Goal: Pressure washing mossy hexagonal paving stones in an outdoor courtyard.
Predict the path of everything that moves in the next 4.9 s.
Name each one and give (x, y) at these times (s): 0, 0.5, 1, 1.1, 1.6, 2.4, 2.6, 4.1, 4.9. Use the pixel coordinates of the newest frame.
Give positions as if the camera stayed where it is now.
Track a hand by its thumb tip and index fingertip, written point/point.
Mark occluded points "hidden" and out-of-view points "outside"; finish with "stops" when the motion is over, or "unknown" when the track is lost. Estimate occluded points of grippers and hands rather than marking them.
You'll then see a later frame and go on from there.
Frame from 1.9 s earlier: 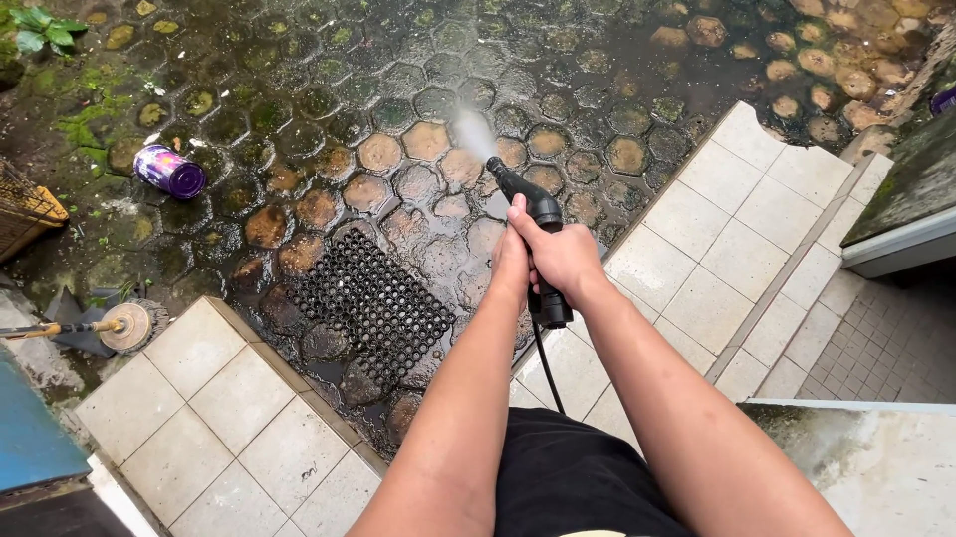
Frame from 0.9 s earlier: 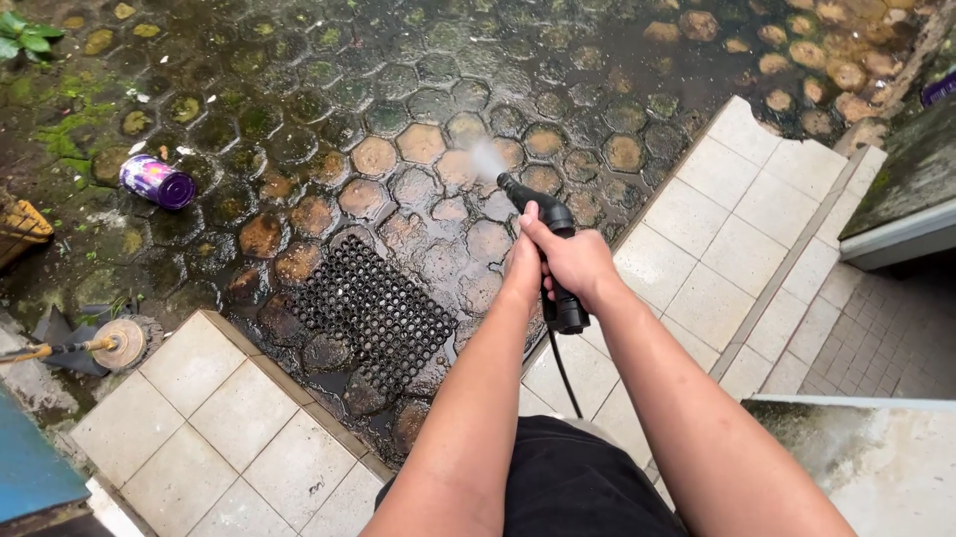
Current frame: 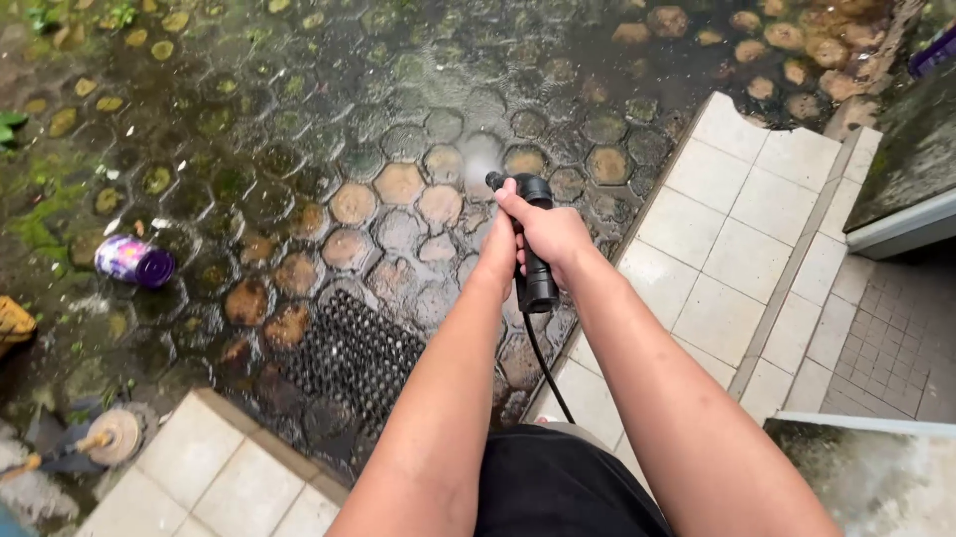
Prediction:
black pressure washer spray gun: (533, 216) (495, 192) (504, 237) (511, 248) (563, 218) (560, 206) (558, 217) (425, 90) (359, 31)
black pressure washer hose: (544, 368) (492, 315) (541, 454) (540, 460) (525, 330) (460, 391) (442, 399) (483, 330) (463, 270)
left hand: (506, 184)/(516, 232) (482, 145)/(482, 196) (514, 180)/(515, 231) (525, 188)/(543, 241) (559, 159)/(582, 217) (545, 160)/(581, 203) (557, 197)/(540, 243) (417, 101)/(428, 135) (347, 39)/(359, 76)
right hand: (499, 193)/(516, 232) (465, 153)/(477, 193) (503, 174)/(491, 209) (530, 174)/(503, 210) (575, 190)/(579, 223) (465, 375)/(459, 387) (442, 378)/(435, 392) (472, 366)/(478, 390) (429, 297)/(412, 341)

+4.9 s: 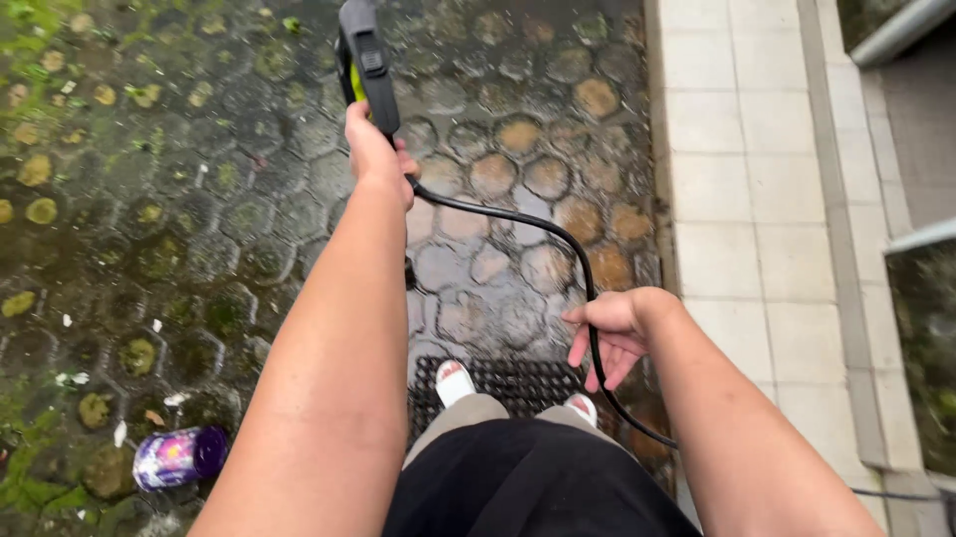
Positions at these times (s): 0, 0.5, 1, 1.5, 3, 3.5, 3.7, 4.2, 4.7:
black pressure washer spray gun: (370, 82) (276, 80) (369, 80) (441, 39) (364, 72) (395, 101) (415, 117) (419, 126) (380, 126)
black pressure washer hose: (586, 268) (527, 213) (509, 244) (508, 232) (413, 167) (459, 203) (485, 220) (493, 232) (458, 238)
left hand: (362, 97)/(388, 129) (259, 87)/(305, 116) (347, 75)/(366, 110) (414, 48)/(427, 53) (338, 52)/(376, 82) (361, 93)/(402, 109) (381, 108)/(421, 119) (385, 122)/(424, 131) (350, 119)/(390, 132)
right hand: (566, 315)/(577, 366) (511, 237)/(521, 277) (502, 237)/(477, 223) outside/(427, 21) (351, 86)/(372, 101) (365, 97)/(411, 129) (391, 116)/(430, 145) (397, 127)/(439, 156) (347, 128)/(392, 155)

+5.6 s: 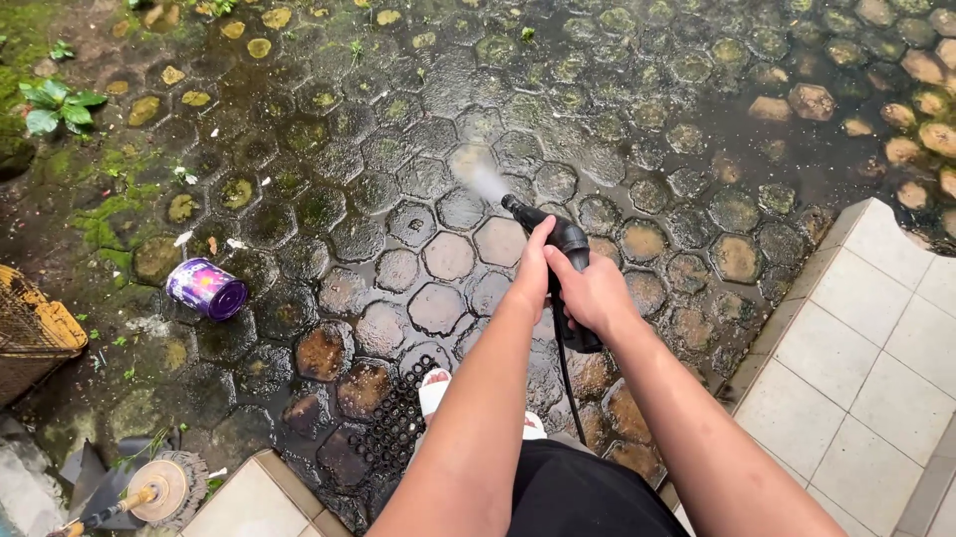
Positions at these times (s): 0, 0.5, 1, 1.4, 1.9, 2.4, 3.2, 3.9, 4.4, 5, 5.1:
black pressure washer spray gun: (568, 245) (596, 259) (593, 263) (586, 261) (576, 264) (567, 276) stops
black pressure washer hose: (566, 380) (595, 401) (594, 407) (589, 407) (584, 410) (580, 412) (586, 414) (581, 418) (583, 419) (593, 416) (595, 416)
left hand: (551, 219)/(572, 242) (574, 234)/(595, 253) (569, 237)/(591, 255) (564, 236)/(586, 256) (551, 239)/(571, 254) (543, 256)/(565, 277) (547, 256)/(569, 277) (547, 260)/(572, 280) (546, 263)/(569, 286) (551, 262)/(570, 279) (555, 260)/(575, 281)
right hand: (546, 251)/(566, 286) (577, 268)/(593, 302) (574, 274)/(592, 306) (569, 272)/(585, 305) (558, 276)/(579, 306) (549, 291)/(573, 321) (553, 291)/(576, 325) (554, 295)/(575, 327) (552, 299)/(575, 332) (556, 298)/(581, 330) (561, 297)/(583, 330)

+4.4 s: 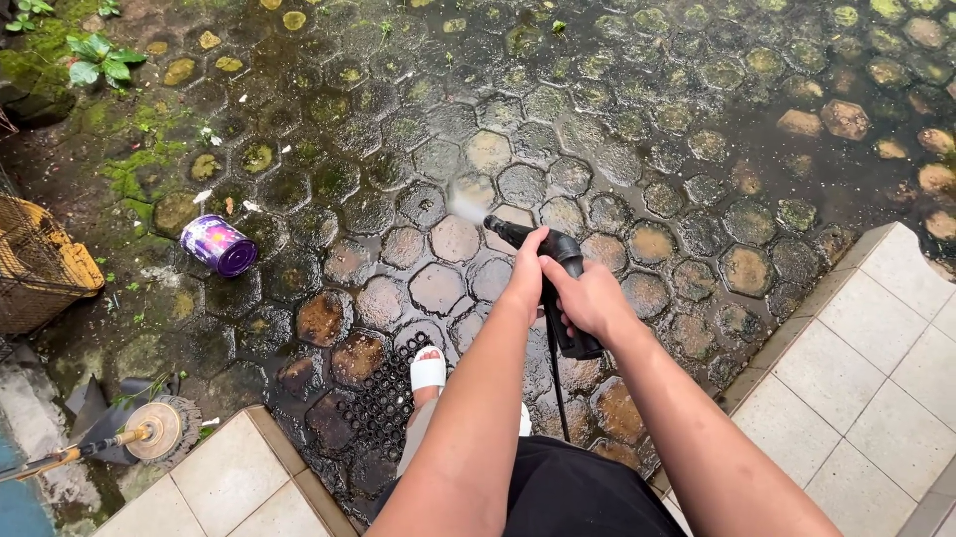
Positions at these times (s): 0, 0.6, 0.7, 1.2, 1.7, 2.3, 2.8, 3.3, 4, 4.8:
black pressure washer spray gun: (563, 252) (565, 249) (567, 249) (571, 252) (570, 248) (558, 249) (550, 247) (546, 251) (566, 252) (597, 252)
black pressure washer hose: (557, 383) (568, 382) (569, 382) (569, 382) (569, 382) (556, 380) (551, 382) (550, 383) (567, 383) (581, 384)
left hand: (544, 230)/(564, 257) (549, 229)/(566, 252) (553, 228)/(571, 254) (556, 231)/(574, 255) (555, 226)/(574, 249) (542, 228)/(561, 250) (531, 228)/(549, 246) (527, 226)/(550, 248) (548, 230)/(565, 252) (584, 227)/(601, 253)
right hand: (542, 260)/(561, 297) (546, 260)/(567, 296) (551, 260)/(569, 296) (552, 262)/(572, 296) (551, 258)/(569, 291) (538, 260)/(556, 295) (529, 254)/(550, 291) (525, 259)/(545, 294) (546, 257)/(567, 295) (578, 256)/(593, 292)

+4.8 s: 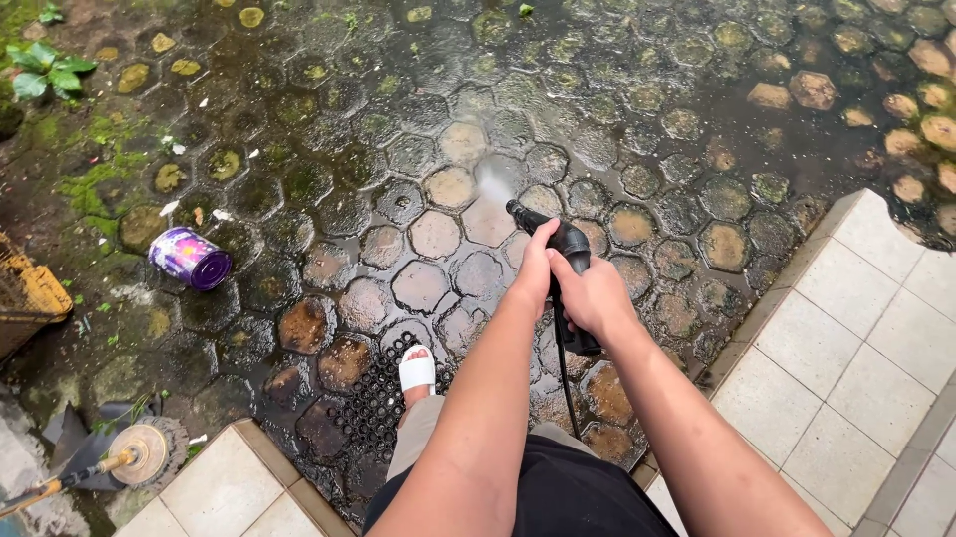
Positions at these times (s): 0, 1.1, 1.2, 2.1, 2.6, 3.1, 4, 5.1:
black pressure washer spray gun: (569, 246) (586, 253) (587, 249) (592, 260) (592, 266) (606, 268) (603, 264) (580, 230)
black pressure washer hose: (565, 380) (571, 375) (575, 375) (583, 389) (583, 394) (595, 401) (596, 398) (585, 377)
left hand: (555, 221)/(574, 246) (577, 226)/(588, 262) (577, 221)/(585, 259) (580, 230)/(593, 266) (581, 234)/(593, 275) (595, 238)/(607, 271) (591, 237)/(604, 267) (564, 201)/(578, 234)
right hand: (550, 253)/(569, 287) (564, 274)/(574, 297) (564, 269)/(576, 295) (574, 284)/(582, 302) (571, 289)/(582, 312) (586, 291)/(595, 311) (584, 288)/(593, 311) (560, 244)/(573, 269)

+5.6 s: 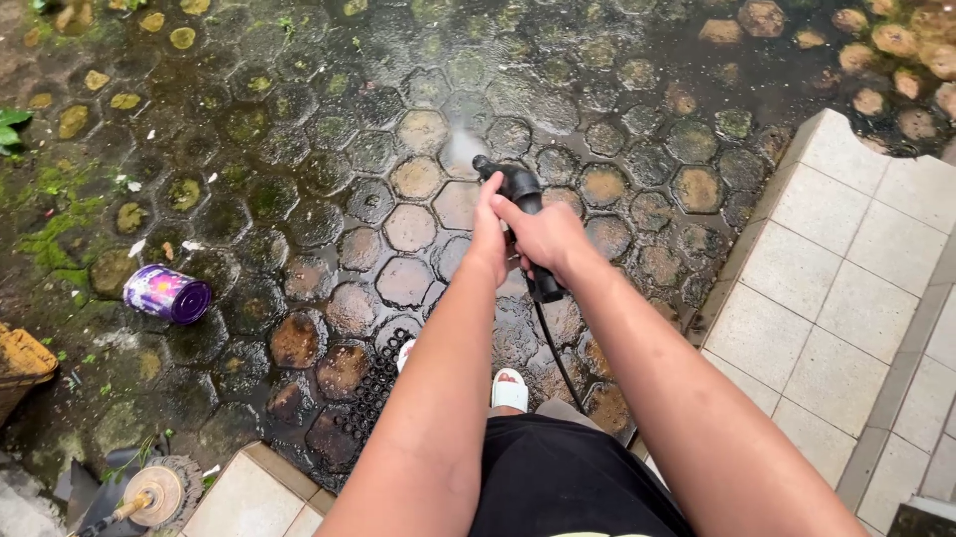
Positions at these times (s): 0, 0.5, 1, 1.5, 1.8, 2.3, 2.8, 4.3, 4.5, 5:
black pressure washer spray gun: (523, 197) (507, 202) (504, 208) (528, 219) (529, 220) (530, 222) (531, 226) (536, 227) (536, 224) (547, 224)
black pressure washer hose: (556, 355) (550, 356) (549, 362) (558, 372) stops
left hand: (494, 176)/(527, 205) (479, 181)/(513, 198) (474, 189)/(503, 210) (501, 196)/(529, 223) (503, 199)/(534, 223) (505, 201)/(532, 231) (505, 207)/(531, 228) (510, 206)/(535, 228) (511, 203)/(536, 227) (522, 201)/(543, 222)
right hand: (493, 201)/(517, 247) (478, 206)/(503, 246) (473, 215)/(499, 250) (500, 224)/(526, 264) (500, 225)/(523, 260) (504, 227)/(528, 266) (505, 231)/(529, 269) (509, 232)/(534, 269) (509, 230)/(533, 275) (518, 226)/(539, 264)

